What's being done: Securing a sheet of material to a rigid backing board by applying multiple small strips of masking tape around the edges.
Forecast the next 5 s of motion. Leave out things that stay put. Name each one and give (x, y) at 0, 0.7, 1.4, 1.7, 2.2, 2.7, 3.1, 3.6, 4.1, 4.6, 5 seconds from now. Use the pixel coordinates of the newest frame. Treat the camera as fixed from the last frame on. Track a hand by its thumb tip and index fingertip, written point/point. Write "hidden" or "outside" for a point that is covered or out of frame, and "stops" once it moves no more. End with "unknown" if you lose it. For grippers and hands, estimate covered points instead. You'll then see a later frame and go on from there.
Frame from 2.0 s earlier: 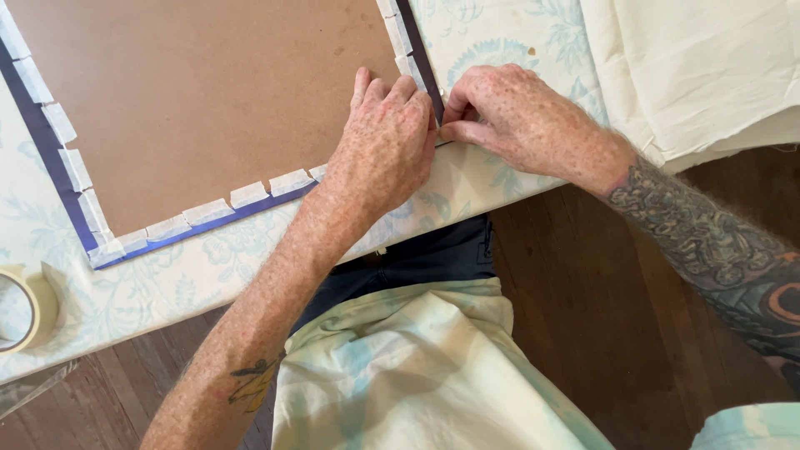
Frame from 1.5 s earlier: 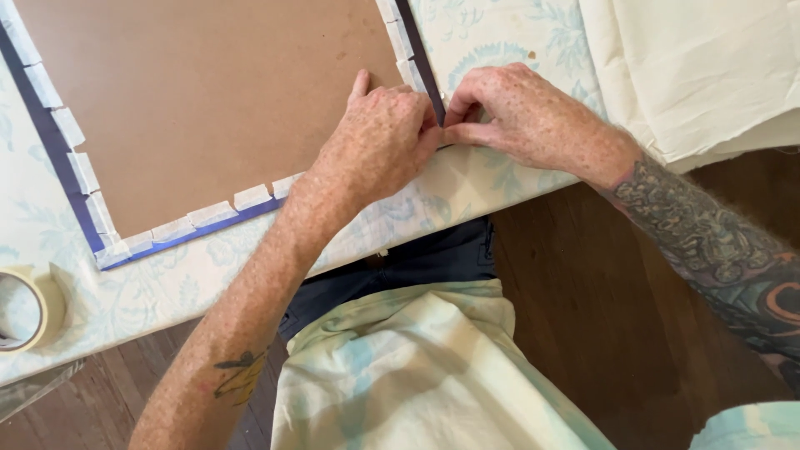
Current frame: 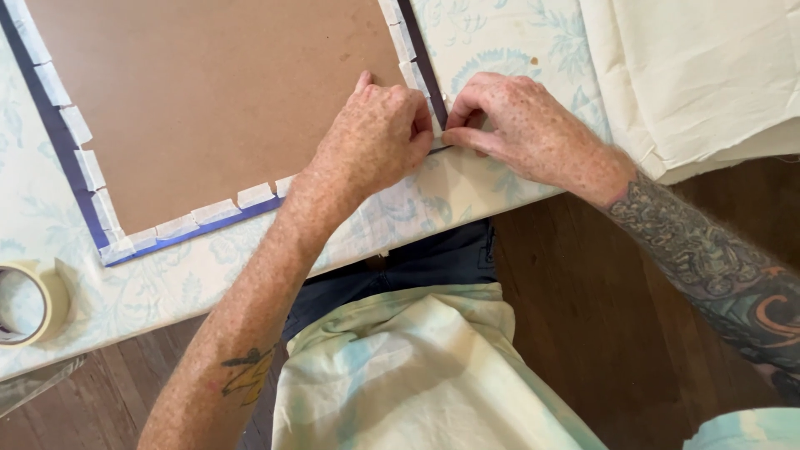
left hand: (422, 128)/(421, 140) (422, 130)/(419, 139) (417, 131)/(412, 133) (415, 129)/(410, 135) (418, 132)/(422, 122) (440, 181)/(444, 146) (465, 191)/(442, 142) (469, 200)/(441, 144) (481, 206)/(443, 147) (490, 206)/(450, 137) (489, 209)/(450, 134)
right hand: (447, 139)/(458, 134) (444, 139)/(457, 134) (441, 136)/(459, 133) (439, 137)/(458, 140) (443, 141)/(456, 138) (446, 135)/(456, 139) (446, 135)/(459, 141) (445, 138)/(460, 130) (449, 142)/(473, 126) (486, 119)/(481, 114) (484, 153)/(473, 130)

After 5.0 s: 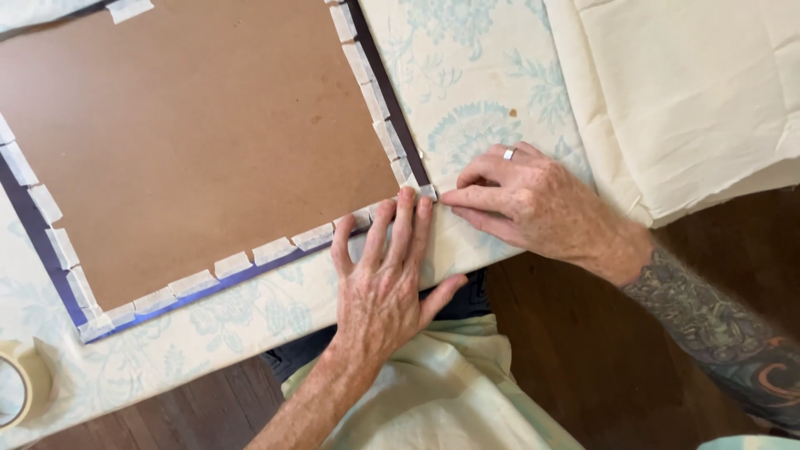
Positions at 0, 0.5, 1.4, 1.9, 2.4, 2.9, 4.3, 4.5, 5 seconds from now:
brown backing board wrapped in dark sheet: (198, 150) (198, 150) (198, 150) (198, 150) (198, 150) (198, 150) (122, 127) (15, 5) outside
left hand: (468, 270)/(423, 197) (469, 269)/(422, 198) (470, 270)/(423, 199) (472, 272)/(419, 199) (451, 270)/(398, 201) (346, 281)/(280, 221) outside outside outside
right hand: (461, 211)/(447, 189) (467, 167)/(441, 180) (453, 163)/(440, 174) (451, 185)/(437, 180) (450, 206)/(419, 195) (439, 208)/(419, 175) (482, 154)/(484, 106) outside outside

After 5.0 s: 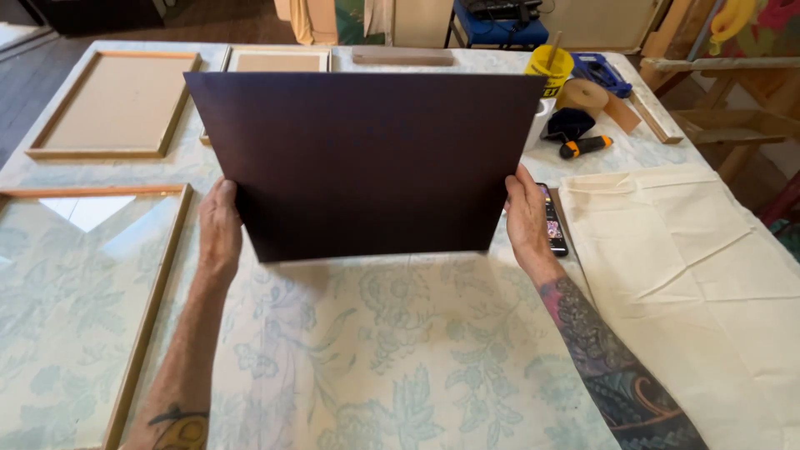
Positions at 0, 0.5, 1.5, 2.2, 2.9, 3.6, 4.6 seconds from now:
brown backing board wrapped in dark sheet: (370, 165) (380, 261) (380, 305) (381, 347) (351, 340) (356, 340) (395, 352)
left hand: (225, 181)/(238, 171) (219, 241)/(220, 259) (214, 265)/(232, 251) (167, 284)/(221, 253) (220, 357)/(236, 317) (222, 358)/(236, 319) outside/(441, 416)
right hand: (513, 181)/(505, 166) (544, 258)/(528, 240) (569, 401)/(515, 374) (614, 403)/(566, 368) (532, 425)/(531, 410) outside outside

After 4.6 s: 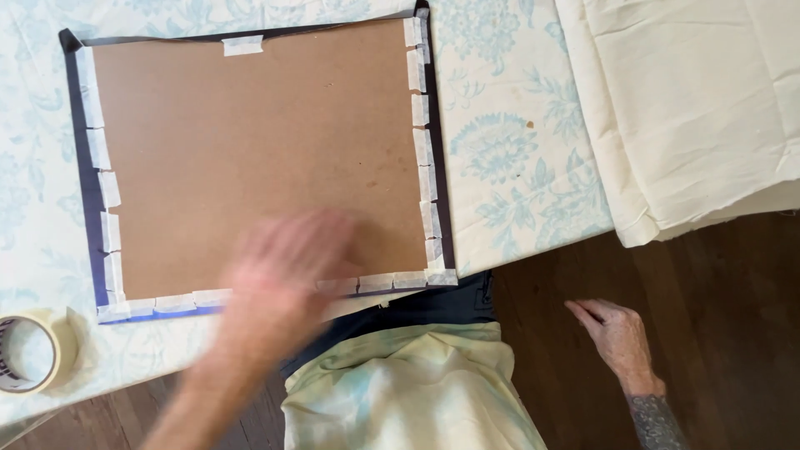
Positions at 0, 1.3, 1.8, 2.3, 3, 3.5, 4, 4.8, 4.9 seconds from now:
brown backing board wrapped in dark sheet: (262, 160) (254, 172) (272, 182) (271, 181) (263, 177) outside (210, 1) (274, 23) (281, 28)
left hand: (332, 282)/(342, 223) (325, 352)/(343, 302) (322, 341)/(318, 291) (292, 353)/(300, 302) (148, 366)/(90, 323) unknown
right hand: (569, 315)/(571, 305) (508, 175)/(503, 138) (220, 69)/(246, 29) (223, 45)/(257, 38) outside outside outside outside outside

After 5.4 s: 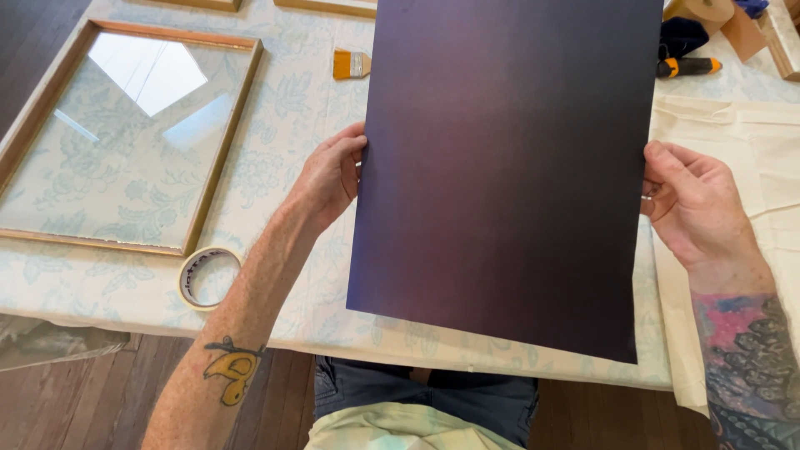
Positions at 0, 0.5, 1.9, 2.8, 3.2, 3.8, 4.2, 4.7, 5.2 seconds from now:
brown backing board wrapped in dark sheet: (504, 162) (526, 97) (479, 180) (439, 228) stops
roll of masking tape: (210, 278) (210, 278) (210, 278) (210, 278) (210, 278) (295, 283) (420, 268) (456, 262) (362, 263)
left hand: (364, 141)/(391, 128) (369, 112)/(387, 92) (337, 187)/(346, 145) (321, 222)/(308, 188) (269, 310)/(264, 266) (321, 325)/(331, 292) (420, 309)/(442, 265) (467, 292)/(474, 290) (494, 286)/(484, 294)
right hand: (649, 149)/(641, 158) (652, 161)/(664, 126) (537, 273)/(511, 257) (438, 325)/(436, 294) (452, 308)/(447, 297) (338, 303)/(338, 271) (453, 285)/(461, 276) (489, 294)/(497, 269) (492, 297)/(500, 291)

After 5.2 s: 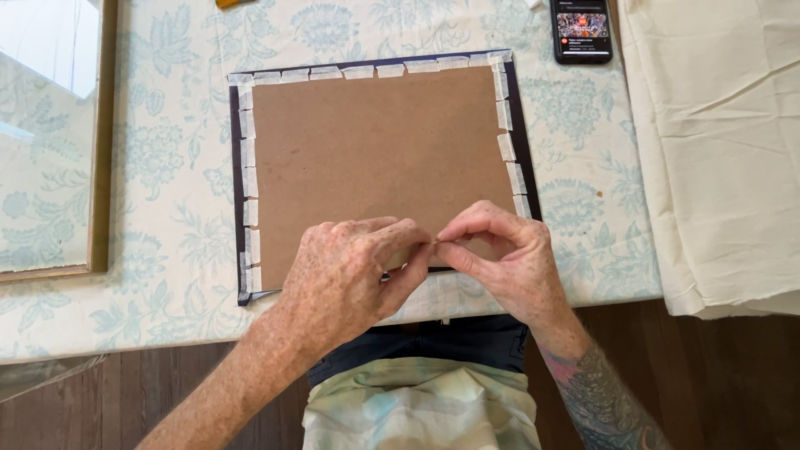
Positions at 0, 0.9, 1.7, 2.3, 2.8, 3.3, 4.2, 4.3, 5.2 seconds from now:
roll of masking tape: (270, 247) (130, 273) (156, 281) stops
small strip of masking tape: (440, 247) hidden (430, 285) (431, 271) stops
left hand: (429, 245)/(421, 256) (180, 269)/(167, 251) (435, 296)/(433, 272) (424, 266)/(430, 248) (416, 260)/(427, 242) (411, 263)/(424, 239) (429, 268)/(427, 238) (429, 268)/(429, 238) (424, 306)/(416, 281)
right hand: (435, 253)/(442, 245) (494, 320)/(505, 271) (444, 294)/(446, 274) (440, 276)/(443, 254) (429, 271)/(435, 248) (430, 271)/(435, 248) (429, 270)/(431, 250) (427, 271)/(432, 252) (476, 287)/(482, 272)

